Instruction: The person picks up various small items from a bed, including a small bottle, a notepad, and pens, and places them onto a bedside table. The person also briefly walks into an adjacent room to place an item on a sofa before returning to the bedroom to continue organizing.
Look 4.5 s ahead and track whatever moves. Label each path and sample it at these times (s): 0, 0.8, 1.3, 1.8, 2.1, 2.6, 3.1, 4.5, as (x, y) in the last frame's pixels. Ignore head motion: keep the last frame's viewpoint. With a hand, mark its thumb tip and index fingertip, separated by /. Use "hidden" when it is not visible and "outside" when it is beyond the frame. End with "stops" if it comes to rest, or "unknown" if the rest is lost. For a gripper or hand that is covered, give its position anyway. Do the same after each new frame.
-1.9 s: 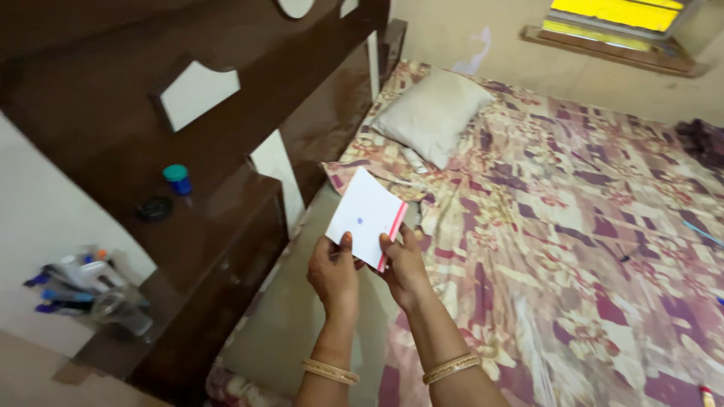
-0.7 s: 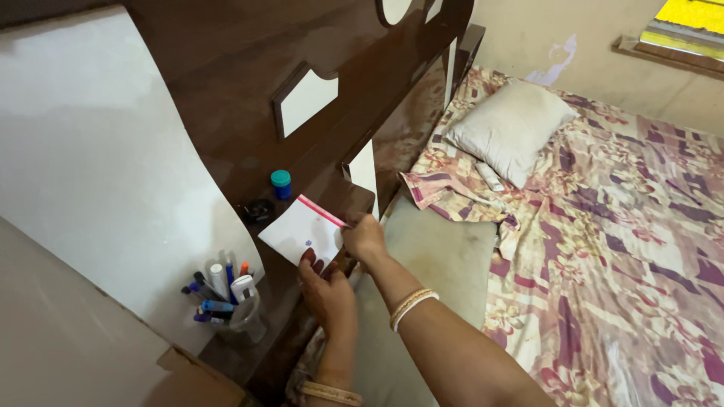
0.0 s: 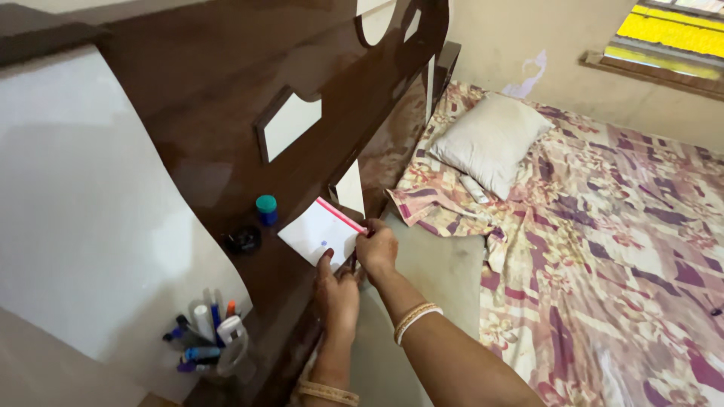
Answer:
white notepad with red edge: (321, 235) (300, 212) stops
white remote control: (474, 189) (474, 189) (474, 189) (474, 189) (474, 189) (474, 189) (474, 189) (468, 206)
left hand: (345, 268)/(329, 250) (344, 240)/(332, 222) (367, 232)/(364, 211) (456, 245)/(447, 229) (484, 253)/(480, 239) (487, 229)/(487, 219) (466, 214)/(457, 199) (476, 201)/(459, 192)
right hand: (364, 233)/(363, 224) (342, 210)/(339, 195) (365, 224)/(360, 210) (468, 235)/(464, 224) (489, 245)/(486, 236) (495, 229)/(493, 221) (478, 213)/(479, 205) (476, 223)/(480, 208)

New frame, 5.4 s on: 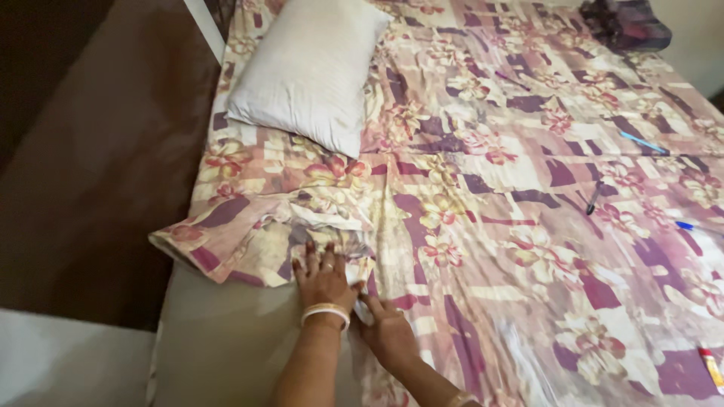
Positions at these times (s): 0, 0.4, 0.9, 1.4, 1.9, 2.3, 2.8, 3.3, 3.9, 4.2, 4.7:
white remote control: (361, 309) (379, 358) (331, 393) outside outside outside outside outside outside stops
left hand: (362, 284)/(339, 253) (368, 346)/(348, 323) (336, 402)/(304, 366) outside outside outside outside outside outside outside outside
right hand: (355, 321)/(362, 293) (385, 375)/(384, 351) (349, 403)/(352, 376) outside outside outside outside outside outside outside outside

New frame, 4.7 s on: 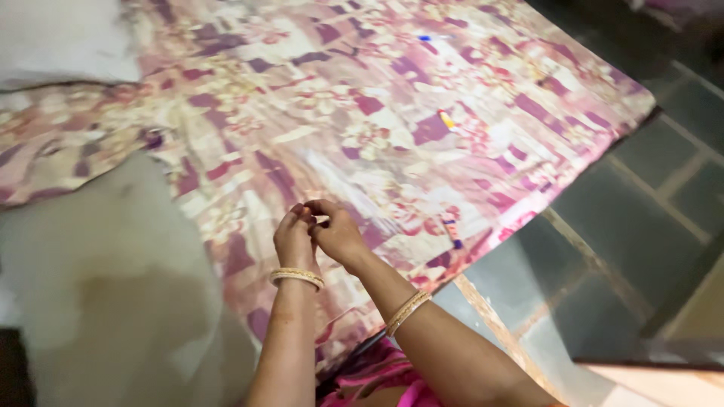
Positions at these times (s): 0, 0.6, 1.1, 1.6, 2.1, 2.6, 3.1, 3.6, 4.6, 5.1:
pink tube with purple cap: (452, 230) (452, 230) (444, 217) (426, 222) (338, 225) (187, 231) outside outside outside outside
left hand: (306, 213)/(303, 204) (432, 223)/(430, 219) (446, 229)/(443, 223) (421, 231)/(416, 223) (324, 197)/(329, 208) (157, 240)/(169, 228) outside outside outside outside
right hand: (310, 225)/(307, 207) (439, 223)/(439, 218) (450, 224)/(443, 230) (424, 233)/(429, 228) (340, 217)/(333, 204) (202, 235)/(200, 213) outside outside outside outside

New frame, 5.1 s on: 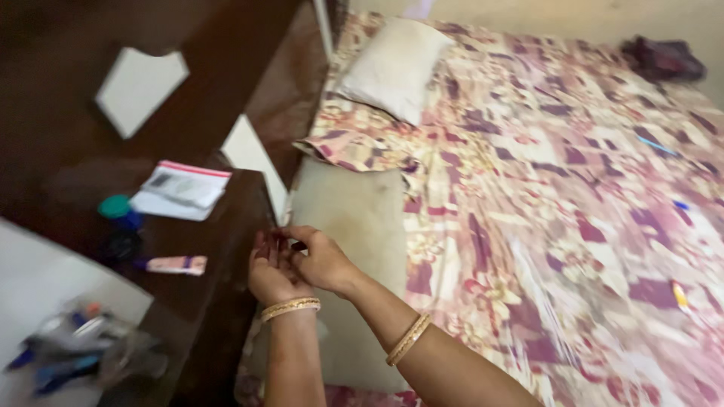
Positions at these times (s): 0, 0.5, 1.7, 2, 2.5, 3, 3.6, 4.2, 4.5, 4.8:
yellow tube with red cap: (680, 296) (680, 296) (680, 296) (680, 296) (681, 290) (636, 289) (615, 257) (526, 255) (480, 261) (404, 282)
left hand: (262, 252)/(263, 234) (403, 239)/(403, 225) (651, 302)/(657, 293) (645, 304)/(646, 298) (642, 308)/(647, 304) (618, 306)/(620, 298) (580, 271)/(578, 267) (491, 260)/(489, 259) (450, 269)/(450, 267) (383, 289)/(380, 281)
right hand: (297, 258)/(279, 234) (439, 255)/(435, 238) (670, 304)/(666, 295) (671, 298)/(675, 294) (656, 303)/(678, 294) (639, 306)/(636, 295) (611, 273)/(612, 258) (522, 275)/(516, 261) (478, 273)/(471, 265) (405, 287)/(392, 274)

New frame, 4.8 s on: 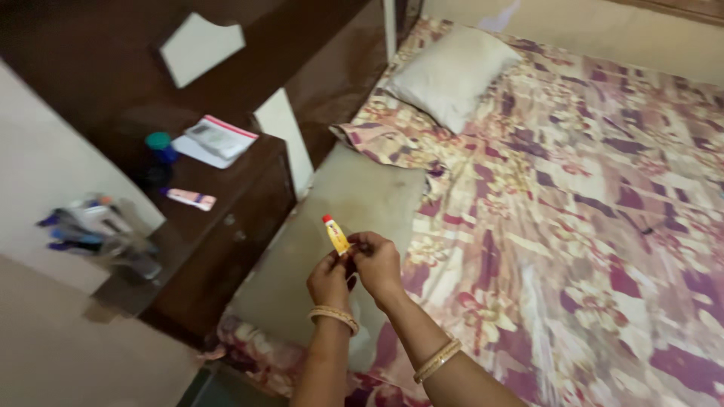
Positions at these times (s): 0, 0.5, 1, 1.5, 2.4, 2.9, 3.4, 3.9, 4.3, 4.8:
pink tube with purple cap: (189, 198) (189, 198) (189, 198) (183, 190) (158, 197) stops
yellow tube with red cap: (337, 236) (200, 215) (175, 210) (158, 204) stops
left hand: (343, 255)/(345, 248) (222, 236)/(211, 219) (200, 231)/(194, 212) (200, 231)/(194, 216) (228, 230)/(224, 210) (374, 239)/(375, 216) (593, 376)/(595, 358) outside outside outside
right hand: (356, 253)/(350, 240) (226, 220)/(233, 205) (204, 210)/(199, 205) (216, 209)/(211, 185) (232, 213)/(231, 191) (386, 247)/(391, 219) outside/(640, 393) outside outside outside

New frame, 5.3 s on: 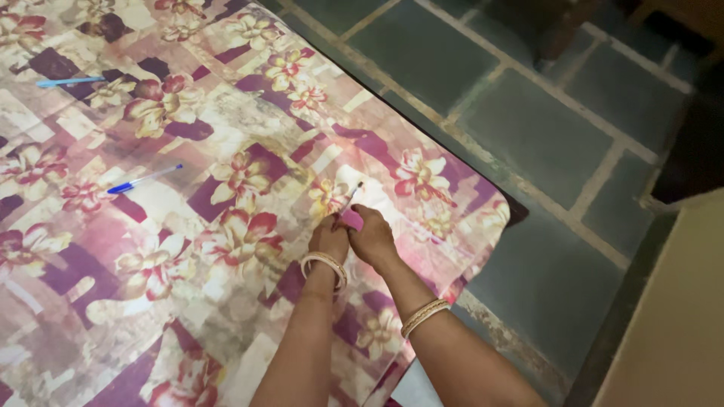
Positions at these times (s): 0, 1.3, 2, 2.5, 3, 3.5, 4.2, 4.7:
pen with black cap: (348, 202) (290, 266) outside hidden hidden hidden hidden hidden
left hand: (341, 221)/(337, 212) (285, 271)/(283, 264) outside unknown
right hand: (345, 224)/(353, 205) (310, 263)/(298, 259) outside unknown

